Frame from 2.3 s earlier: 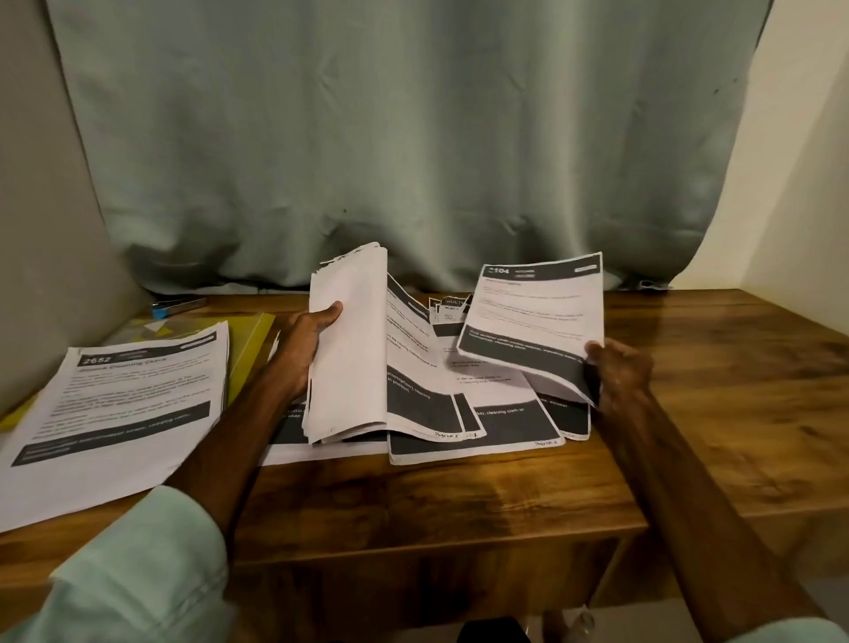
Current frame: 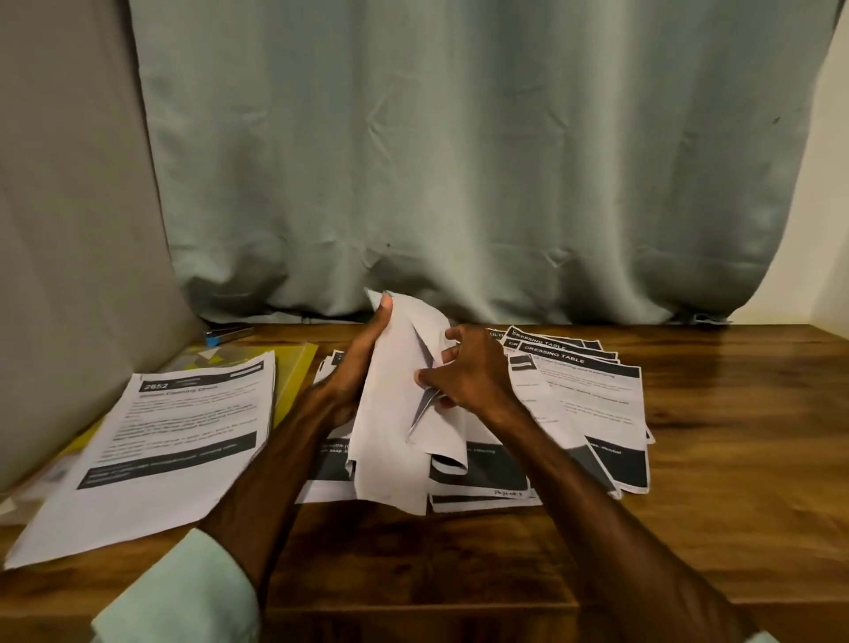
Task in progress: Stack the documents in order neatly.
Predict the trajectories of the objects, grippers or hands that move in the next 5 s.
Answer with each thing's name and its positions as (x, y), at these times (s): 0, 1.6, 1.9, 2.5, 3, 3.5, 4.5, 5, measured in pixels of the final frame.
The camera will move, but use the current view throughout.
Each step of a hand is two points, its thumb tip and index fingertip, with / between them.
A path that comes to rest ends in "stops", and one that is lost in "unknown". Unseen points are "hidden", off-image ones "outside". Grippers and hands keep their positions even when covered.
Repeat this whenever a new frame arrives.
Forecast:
stack of printed documents headed Dressing Table: (405, 404) (444, 392) (450, 421) (483, 338) (490, 331) (452, 381) (427, 420) (431, 430)
printed sheet numbered 2762: (497, 444) (497, 444) (497, 444) (497, 444) (497, 444) (497, 444) (577, 365) (585, 424)
left hand: (396, 293)/(427, 332) (388, 346)/(396, 366) (380, 317)/(428, 381) (430, 306)/(406, 258) (462, 338)/(447, 325) (411, 360)/(405, 347) (393, 408)/(375, 396) (396, 416)/(383, 408)
right hand: (411, 379)/(445, 335) (520, 373)/(521, 355) (509, 411)/(504, 398) (527, 353)/(532, 330) (529, 354)/(536, 335) (561, 353)/(545, 377) (614, 385)/(617, 386) (609, 410)/(618, 401)

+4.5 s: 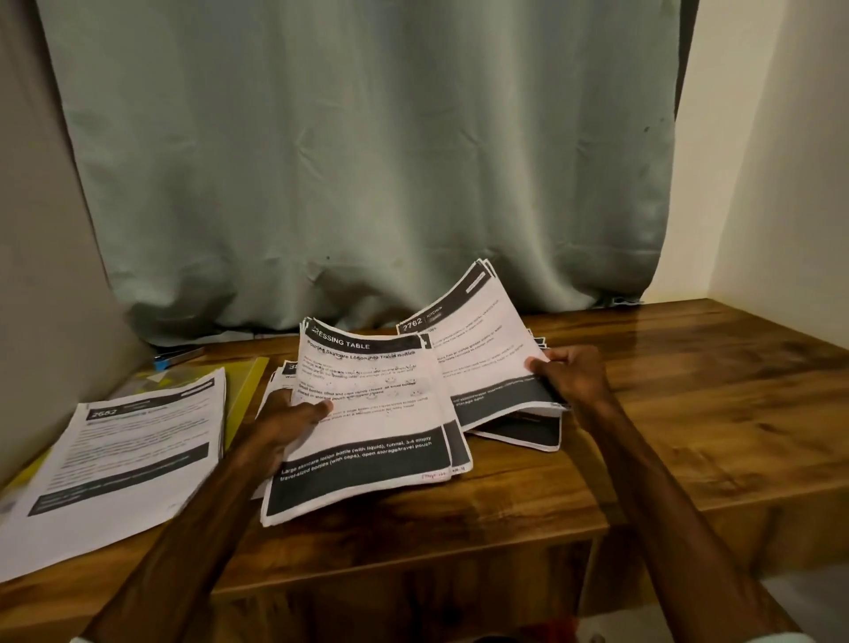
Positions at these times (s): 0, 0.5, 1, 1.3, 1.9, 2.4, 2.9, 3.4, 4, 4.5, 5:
stack of printed documents headed Dressing Table: (369, 414) (374, 422) (380, 427) (384, 427) (382, 430) (378, 429) (376, 432) (374, 437) (378, 437) (382, 431) (389, 441)
printed sheet numbered 2762: (480, 347) (493, 397) (504, 408) (501, 409) (501, 409) (496, 422) (504, 419) (503, 415) (505, 416) (531, 372) (550, 380)
left hand: (335, 406)/(320, 397) (340, 412)/(328, 407) (342, 415)/(332, 402) (346, 417)/(337, 405) (348, 418)/(319, 386) (471, 504)/(449, 444) (465, 483)/(447, 469) (433, 470)/(458, 447) (461, 480)/(455, 469) (414, 443)/(412, 463) (345, 419)/(345, 414)
right hand: (528, 364)/(531, 364) (527, 386)/(535, 378) (536, 396)/(551, 406) (535, 392)/(565, 404) (543, 384)/(545, 376) (543, 411)/(565, 383) (530, 435)/(532, 421) (531, 434)/(530, 418) (532, 439)/(535, 419) (583, 405)/(585, 388) (589, 418)/(598, 404)

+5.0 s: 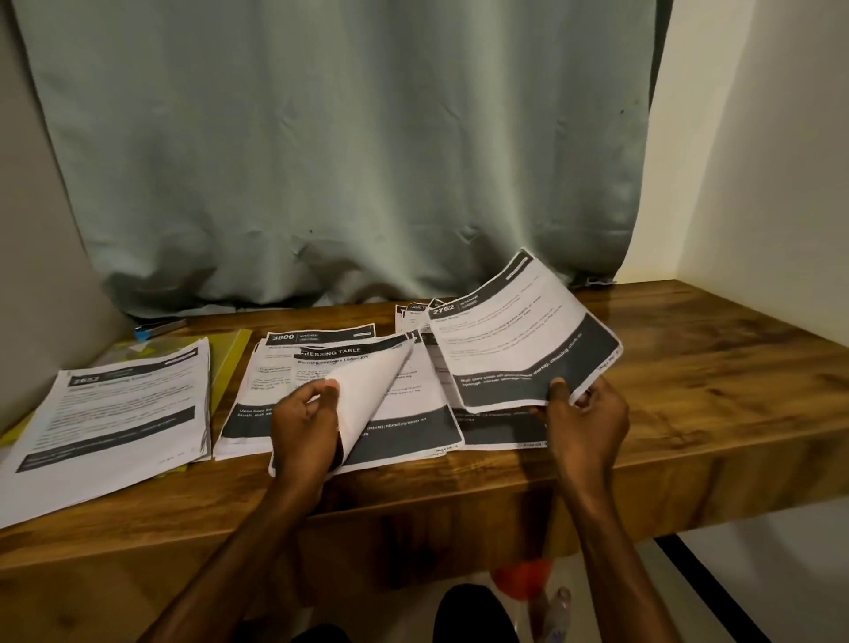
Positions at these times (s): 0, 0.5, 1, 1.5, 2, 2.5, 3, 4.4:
stack of printed documents headed Dressing Table: (371, 402) (328, 395) (350, 399) (354, 398) (355, 402) (355, 403) stops
printed sheet numbered 2762: (520, 338) (393, 379) (398, 380) (400, 405) hidden hidden hidden hidden
left hand: (330, 380)/(330, 377) (289, 355)/(287, 350) (326, 359)/(327, 347) (343, 370)/(348, 362) (363, 382)/(370, 382) (360, 387)/(369, 393) (371, 391)/(384, 403) (410, 423)/(393, 391)
right hand: (557, 379)/(565, 366) (420, 399)/(434, 382) (372, 412)/(406, 384) (412, 403)/(422, 397) (437, 409)/(435, 406) (427, 395)/(435, 399) (436, 413)/(437, 410) (417, 397)/(422, 407)

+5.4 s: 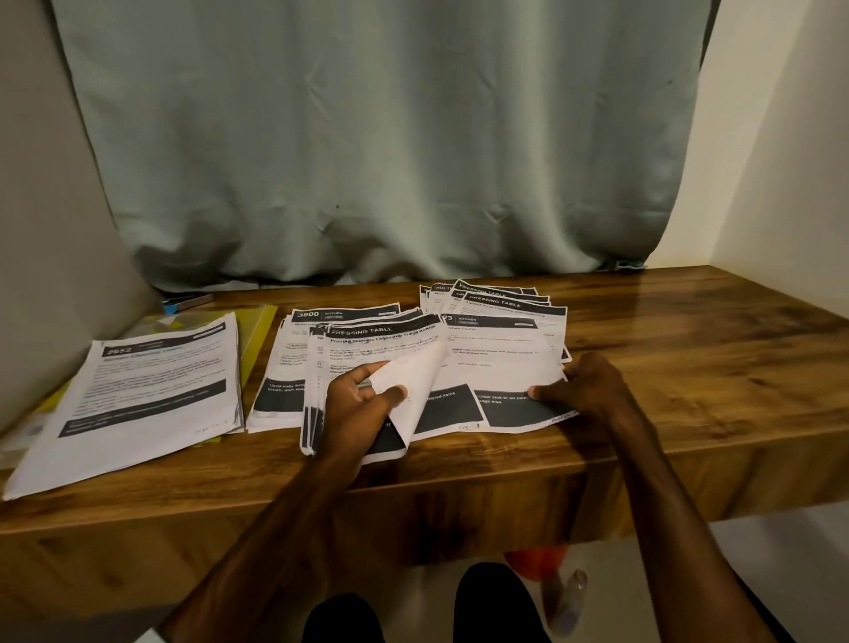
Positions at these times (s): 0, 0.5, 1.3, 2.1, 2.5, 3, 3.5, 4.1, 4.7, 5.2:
stack of printed documents headed Dressing Table: (382, 384) (385, 384) (385, 381) (376, 384) (374, 370) (380, 378) (385, 386) (385, 381) (409, 326) (419, 245)
printed sheet with number ending 23: (501, 369) (508, 357) (509, 355) (516, 354) (440, 373) (434, 376) hidden hidden hidden hidden
left hand: (404, 391)/(389, 365) (401, 388)/(383, 360) (401, 389)/(384, 360) (378, 367)/(353, 348) (385, 370)/(363, 348) (398, 374)/(381, 346) (415, 392)/(405, 365) (425, 400)/(416, 380) (359, 323)/(328, 312) (367, 229)/(365, 218)
right hand: (527, 389)/(555, 392) (560, 349)/(567, 350) (556, 350)/(554, 352) (585, 365)/(590, 352) (477, 378)/(476, 367) (459, 378)/(462, 361) (486, 369)/(484, 392) (433, 359)/(447, 368) (472, 354)/(462, 335) (475, 281)/(478, 253)

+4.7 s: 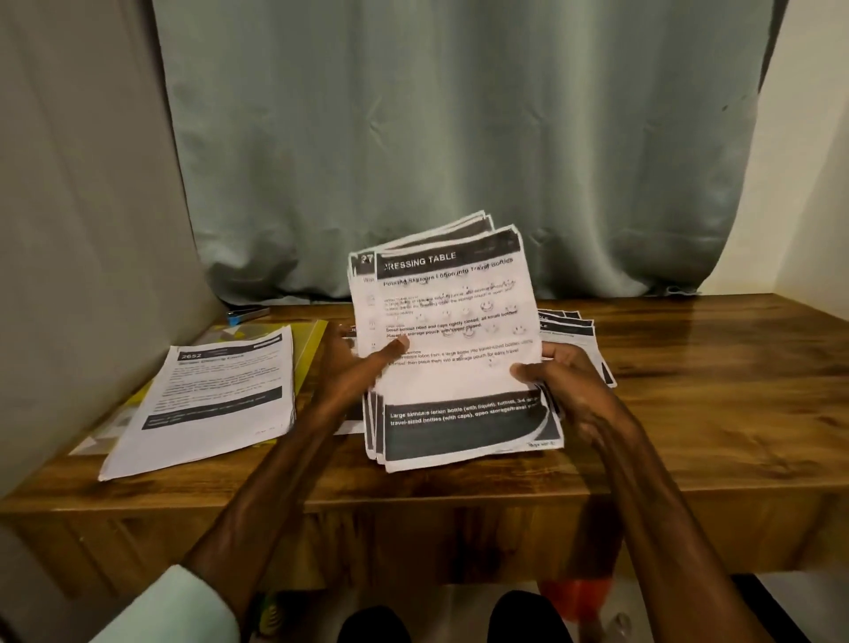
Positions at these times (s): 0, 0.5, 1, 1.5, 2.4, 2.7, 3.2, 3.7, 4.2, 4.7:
stack of printed documents headed Dressing Table: (454, 345) (467, 269) (471, 306) (476, 308) (477, 317) (478, 316) (473, 316) (474, 311) (472, 317) (488, 324)
left hand: (407, 340)/(377, 329) (420, 254)/(418, 244) (429, 253)/(426, 252) (436, 204)/(431, 211) (429, 189)/(433, 218) (427, 189)/(434, 216) (418, 189)/(420, 219) (430, 293)/(433, 293) (422, 301)/(427, 301) (433, 320)/(436, 318)
right hand: (514, 375)/(504, 355) (519, 303)/(523, 277) (522, 287)/(527, 272) (529, 223)/(541, 211) (532, 215)/(541, 220) (552, 186)/(543, 190) (525, 399)/(516, 382) (527, 359)/(515, 350) (532, 349)/(518, 340) (553, 356)/(539, 345)

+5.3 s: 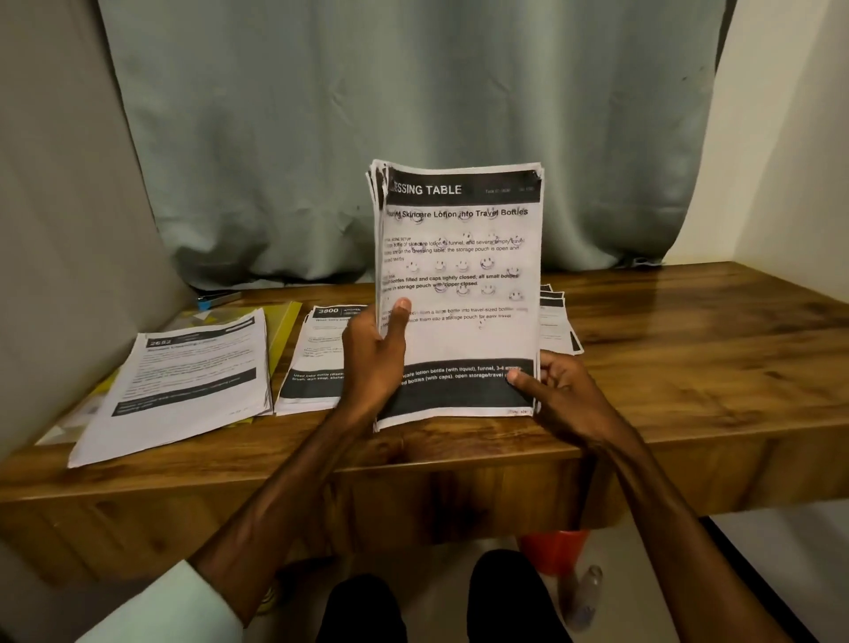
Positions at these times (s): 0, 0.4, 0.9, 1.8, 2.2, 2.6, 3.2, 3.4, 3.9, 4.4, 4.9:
stack of printed documents headed Dressing Table: (459, 294) (436, 307) (437, 309) (428, 318) (420, 319) (418, 314) (417, 314) (418, 316) (419, 318) (412, 314) (409, 316)
left hand: (404, 298)/(408, 302) (389, 302)/(392, 304) (392, 309)/(394, 310) (384, 320)/(385, 316) (379, 320)/(378, 316) (378, 318)/(377, 312) stops
right hand: (513, 374)/(503, 359) (526, 405)/(509, 364) (525, 418)/(510, 366) (533, 408)/(516, 361) (524, 382)/(522, 362) (508, 387)/(522, 378) (519, 379)/(523, 372) (529, 369)/(526, 370) (515, 385)/(524, 381) (514, 381)/(517, 380) (417, 408)/(422, 411)

